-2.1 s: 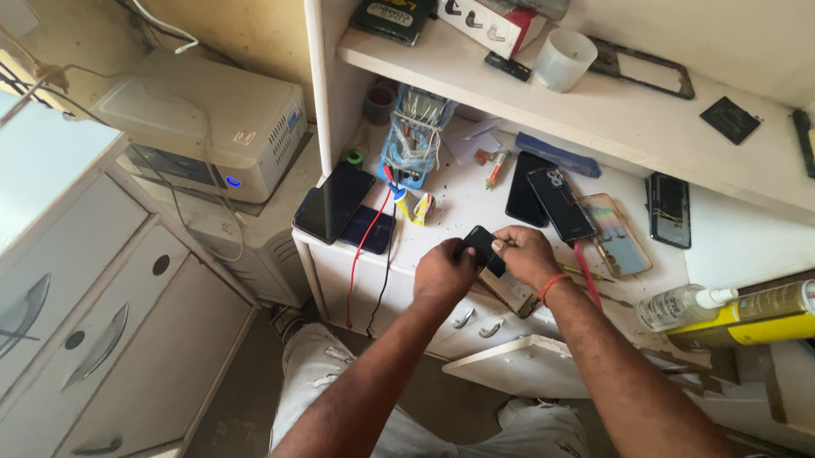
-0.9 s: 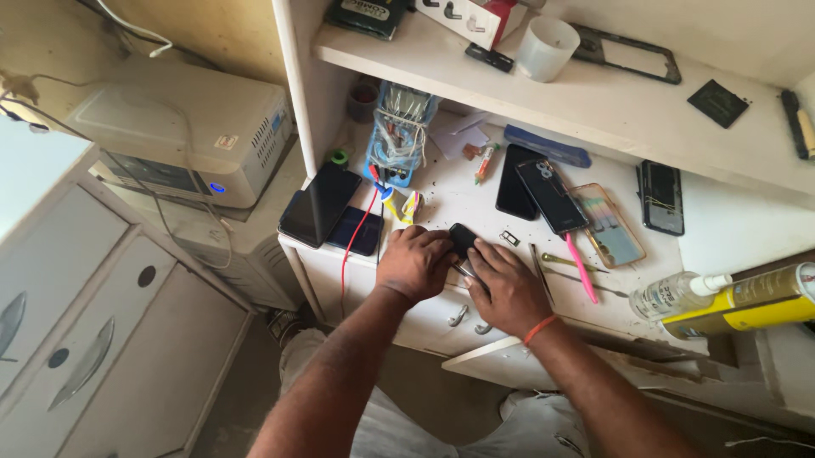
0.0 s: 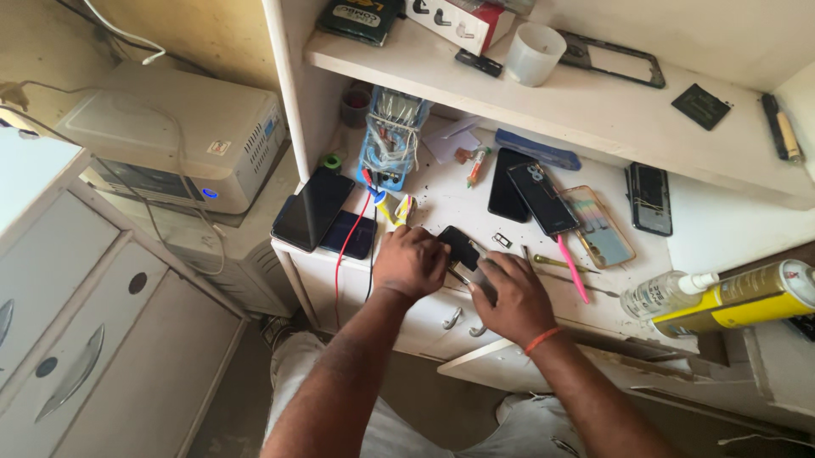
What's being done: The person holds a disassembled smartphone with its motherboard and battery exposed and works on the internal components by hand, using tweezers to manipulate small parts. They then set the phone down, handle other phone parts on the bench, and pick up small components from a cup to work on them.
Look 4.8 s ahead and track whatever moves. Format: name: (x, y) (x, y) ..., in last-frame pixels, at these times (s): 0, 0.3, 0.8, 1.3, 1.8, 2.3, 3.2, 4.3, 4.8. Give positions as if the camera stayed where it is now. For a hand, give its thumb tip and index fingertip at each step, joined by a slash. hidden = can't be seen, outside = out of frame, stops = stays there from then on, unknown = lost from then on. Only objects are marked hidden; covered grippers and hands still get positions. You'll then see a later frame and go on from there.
small white plastic cup: (535, 53) (535, 53) (535, 53) (535, 53) (535, 53) (535, 53) (535, 53) (469, 225) (451, 245)
left hand: (444, 251)/(438, 253) (450, 246)/(439, 247) (448, 250)/(437, 249) (449, 251)/(438, 251) (447, 264)/(440, 248) (451, 261)/(444, 246) (452, 256)/(443, 239) (467, 261)/(430, 214) (459, 273)/(429, 224)
right hand: (473, 287)/(481, 261) (474, 287)/(478, 238) (474, 287)/(472, 252) (464, 286)/(471, 253) (465, 285)/(470, 255) (469, 285)/(473, 251) (558, 131)/(560, 142) (473, 252)/(483, 234) (457, 273)/(463, 252)

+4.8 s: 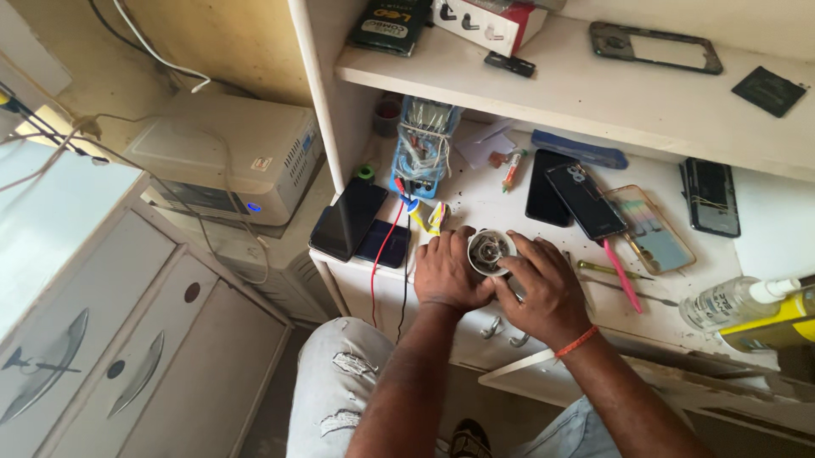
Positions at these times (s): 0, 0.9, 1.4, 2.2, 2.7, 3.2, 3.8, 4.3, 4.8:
small white plastic cup: (490, 252) (489, 249) (490, 250) (491, 249) (482, 238) (485, 224) (505, 214) stops
small metal ring with tiny parts: (488, 252) (490, 249) (491, 249) (511, 236) (522, 229) (544, 226) (549, 224) (533, 238) (519, 247)
left hand: (499, 279)/(467, 230) (497, 270)/(472, 227) (500, 269)/(473, 226) (503, 272)/(469, 230) (506, 261)/(454, 223) (507, 249)/(465, 213) (516, 247)/(481, 207) (496, 238)/(501, 228) (505, 256)/(512, 238)
right hand: (498, 281)/(503, 259) (496, 266)/(498, 255) (497, 261)/(503, 257) (513, 257)/(519, 252) (536, 238)/(529, 234) (563, 238)/(556, 238) (569, 236)/(564, 236) (555, 248)/(547, 248) (536, 254)/(530, 258)

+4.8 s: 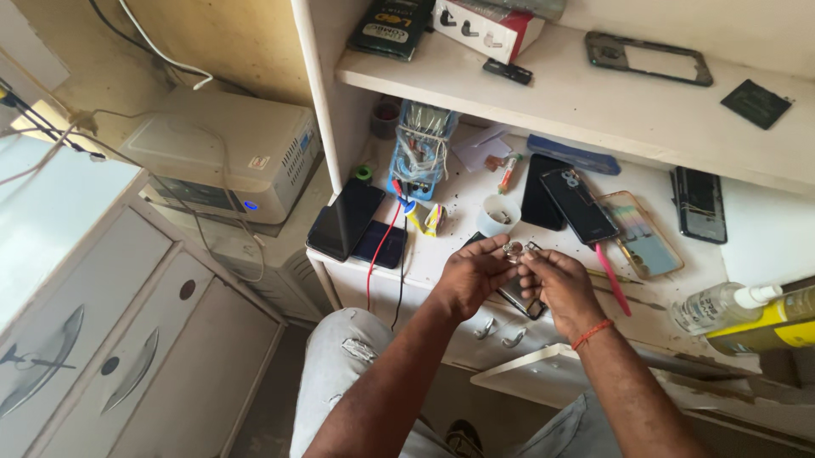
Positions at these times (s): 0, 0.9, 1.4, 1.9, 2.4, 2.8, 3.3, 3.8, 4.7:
left hand: (499, 258)/(506, 240) (513, 255)/(511, 244) (516, 258)/(516, 248) (519, 260)/(516, 248) (523, 258)/(524, 246) (526, 261)/(527, 251) (524, 263)/(523, 249) (510, 255)/(512, 243) (503, 246)/(509, 245)
right hand: (529, 257)/(524, 261) (530, 258)/(531, 259) (527, 255)/(524, 246) (523, 258)/(523, 248) (525, 253)/(526, 242) (526, 254)/(526, 248) (533, 242)/(536, 242) (546, 253)/(548, 253) (537, 242)/(536, 240)

